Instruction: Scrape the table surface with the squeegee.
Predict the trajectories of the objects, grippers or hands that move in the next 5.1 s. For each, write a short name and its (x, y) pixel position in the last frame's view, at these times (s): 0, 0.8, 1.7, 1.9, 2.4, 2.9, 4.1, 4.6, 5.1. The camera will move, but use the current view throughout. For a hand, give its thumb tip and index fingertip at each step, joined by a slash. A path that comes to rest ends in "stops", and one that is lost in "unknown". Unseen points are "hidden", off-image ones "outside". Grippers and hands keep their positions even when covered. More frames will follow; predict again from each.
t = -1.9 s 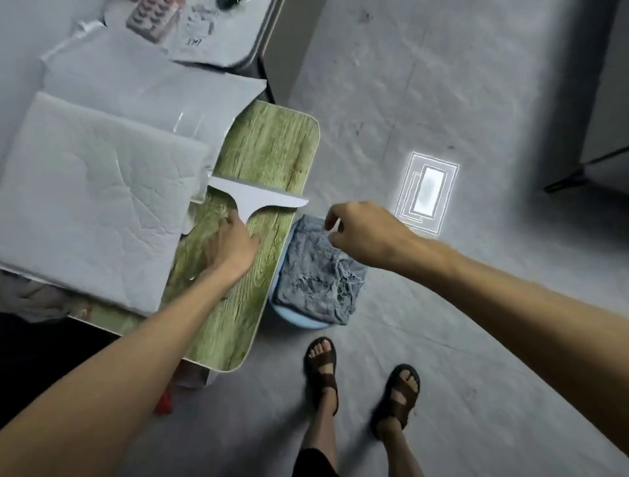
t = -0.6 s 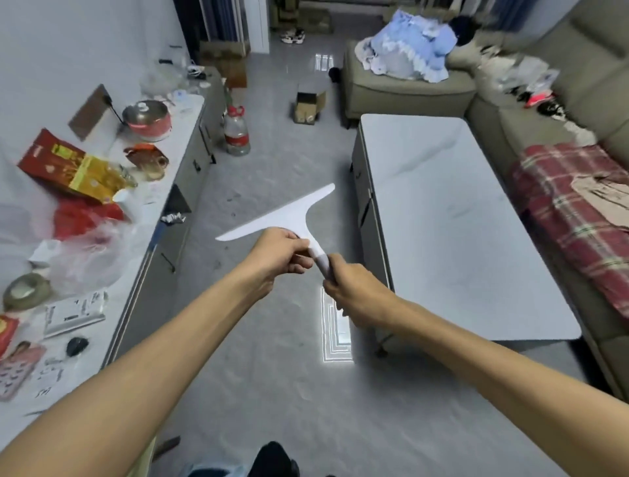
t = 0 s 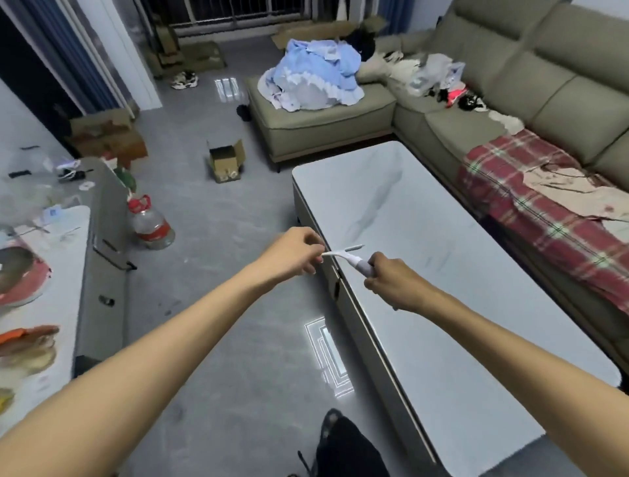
white squeegee: (349, 258) (360, 127) (399, 126) (397, 129) (384, 143) (395, 147) (385, 140) (382, 152) (379, 134)
left hand: (320, 247)/(326, 249) (333, 118)/(332, 120) (350, 150)/(352, 149) (349, 154)/(351, 153) (349, 157)/(352, 156) (348, 158)/(352, 158) (343, 145)/(344, 146) (339, 155)/(341, 154) (331, 155)/(333, 153)
right hand: (369, 275)/(373, 276) (365, 141)/(369, 147) (399, 135)/(400, 134) (398, 137)/(399, 137) (386, 150)/(388, 146) (392, 157)/(397, 154) (388, 147)/(391, 146) (380, 160)/(383, 158) (375, 144)/(381, 141)

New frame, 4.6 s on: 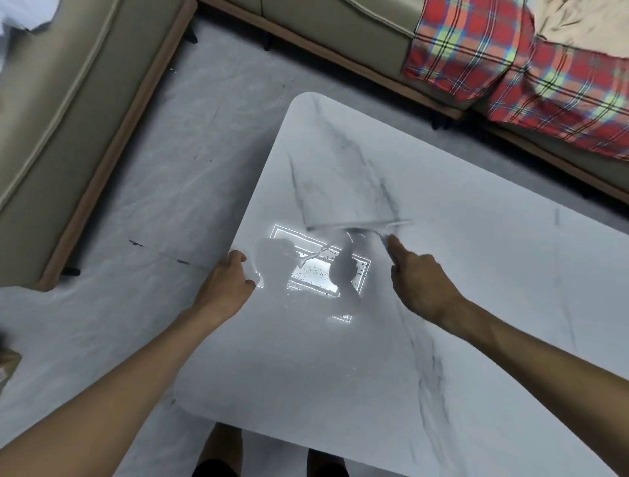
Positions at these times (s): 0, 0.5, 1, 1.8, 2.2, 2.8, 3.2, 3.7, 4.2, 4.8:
white squeegee: (375, 228) (317, 164) (306, 296) (283, 364) (221, 414) (297, 367) (275, 329) (330, 342) (275, 405) (262, 444)
left hand: (246, 280)/(241, 259) (231, 300)/(223, 277) (200, 341)/(199, 331) (169, 386)/(165, 373) (175, 400)/(164, 361) (207, 390)/(192, 352) (205, 393)/(192, 353) (198, 386)/(185, 359) (194, 410)/(188, 377) (211, 426)/(218, 397)
right hand: (400, 270)/(387, 241) (331, 206)/(325, 172) (348, 330)/(323, 296) (329, 367)/(302, 352) (263, 394)/(234, 391) (348, 361)/(320, 347) (320, 333)/(296, 316) (374, 367)/(352, 341) (327, 408)/(296, 393) (308, 448)/(283, 429)

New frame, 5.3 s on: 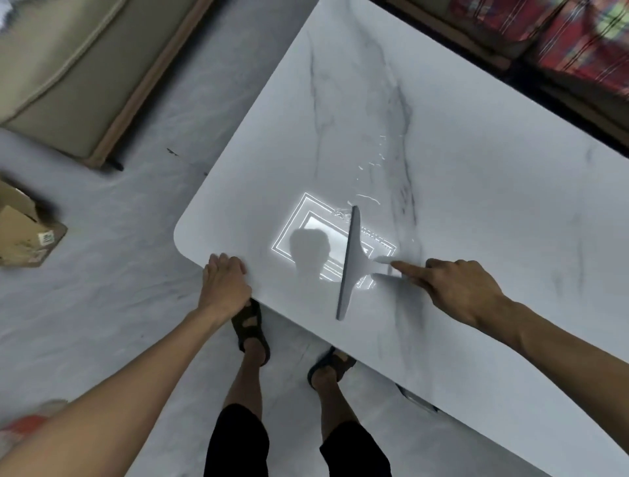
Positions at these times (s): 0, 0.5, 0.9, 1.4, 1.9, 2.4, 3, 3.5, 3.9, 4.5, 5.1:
white squeegee: (367, 266) (185, 259) (255, 231) (355, 254) (405, 281) (440, 122) (448, 60) (495, 57) (409, 74) (455, 66) (379, 181)
left hand: (236, 283)/(240, 268) (127, 271)/(136, 262) (156, 237)/(167, 253) (239, 254)/(235, 229) (272, 283)/(262, 256) (293, 215)/(282, 190) (313, 163)/(304, 135) (315, 168)/(305, 136) (305, 173)/(299, 139) (290, 193)/(281, 161) (282, 207)/(277, 178)
right hand: (418, 272)/(392, 254) (229, 251)/(201, 244) (296, 234)/(277, 223) (392, 271)/(375, 253) (454, 292)/(430, 273) (466, 138)/(459, 140) (470, 84)/(463, 84) (506, 74)/(498, 91) (425, 117)/(420, 87) (469, 85)/(462, 88) (414, 219)/(395, 187)

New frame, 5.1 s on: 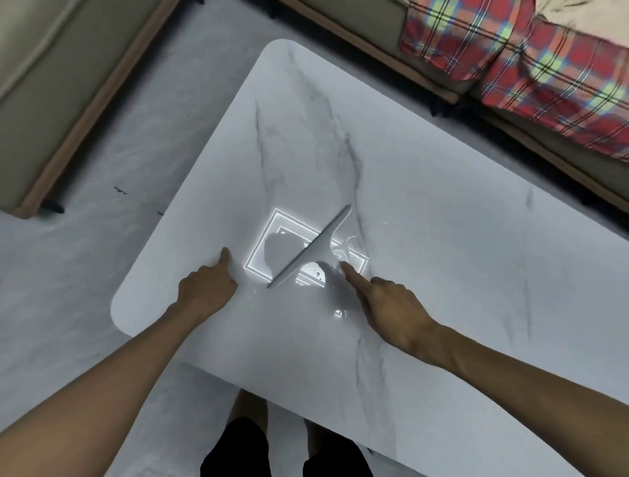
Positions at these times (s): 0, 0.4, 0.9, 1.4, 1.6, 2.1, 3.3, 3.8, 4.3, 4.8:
white squeegee: (325, 255) (321, 164) (300, 289) (233, 345) (217, 358) (351, 367) (405, 352) (368, 411) (374, 422) (467, 437)
left hand: (229, 275)/(224, 242) (213, 328)/(196, 292) (210, 346)/(201, 307) (189, 352)/(181, 317) (184, 355)/(174, 317) (210, 358)/(205, 321) (266, 358)/(263, 331) (277, 383)/(278, 338) (293, 403)/(287, 356) (326, 398)/(319, 360)
right hand: (362, 295)/(342, 261) (336, 186)/(334, 178) (351, 321)/(330, 296) (278, 357)/(256, 338) (262, 358)/(235, 348) (397, 388)/(370, 365) (453, 386)/(436, 361) (421, 434)/(396, 410) (434, 436)/(406, 418) (529, 462)/(500, 435)

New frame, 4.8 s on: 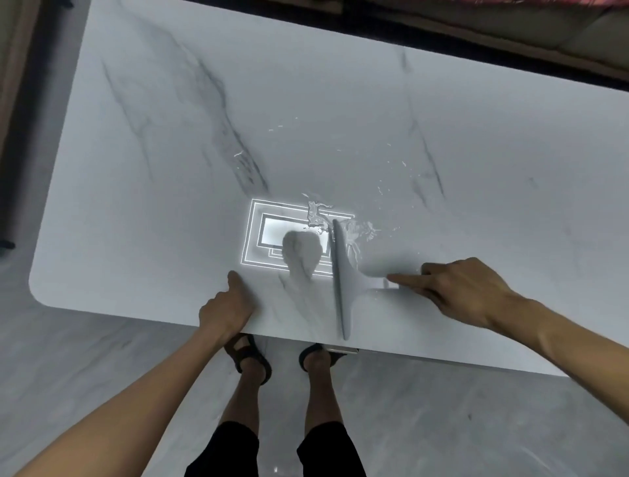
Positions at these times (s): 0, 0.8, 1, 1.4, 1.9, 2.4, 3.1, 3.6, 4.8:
white squeegee: (361, 282) (397, 271) (354, 218) (288, 31) (302, 48) (324, 34) (293, 114) (312, 35) (370, 183)
left hand: (242, 301)/(232, 273) (258, 292)/(252, 260) (246, 265)/(243, 239) (217, 187)/(196, 167) (214, 190)/(195, 162) (219, 180)/(194, 162) (216, 194)/(199, 165) (210, 205)/(196, 174) (283, 259)/(263, 228)
right hand: (418, 281)/(389, 269) (453, 267)/(422, 257) (400, 228)/(380, 213) (308, 58)/(306, 48) (335, 77)/(325, 59) (351, 63)/(347, 51) (338, 140)/(317, 119) (334, 57)/(333, 58) (422, 193)/(395, 178)

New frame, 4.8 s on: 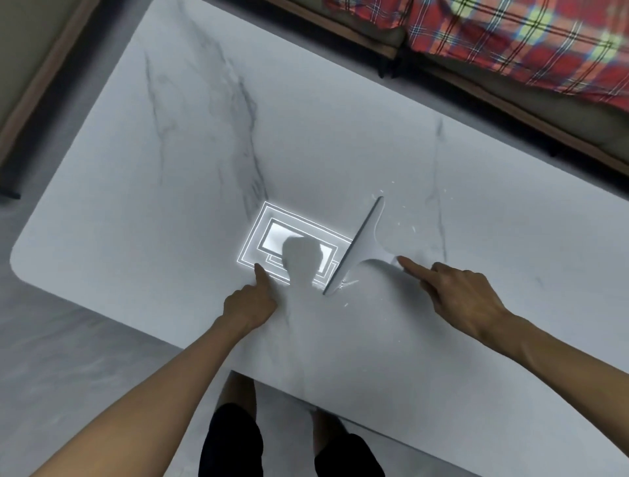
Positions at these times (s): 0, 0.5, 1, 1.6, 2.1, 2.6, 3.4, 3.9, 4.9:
white squeegee: (374, 251) (356, 261) (285, 346) (373, 350) (336, 390) (416, 411) (462, 427) (279, 404) (509, 359)
left hand: (267, 298)/(257, 260) (259, 297)/(258, 267) (242, 307)/(238, 276) (266, 339)/(263, 305) (262, 380)/(259, 342) (287, 398)/(288, 357) (317, 411)/(314, 379) (241, 387)/(231, 357) (345, 377)/(347, 355)
right hand: (423, 277)/(400, 253) (396, 287)/(374, 265) (333, 350)/(306, 334) (429, 371)/(406, 346) (395, 401)/(369, 385) (476, 430)/(449, 408) (522, 439)/(490, 418) (326, 388)/(300, 382) (567, 385)/(539, 356)

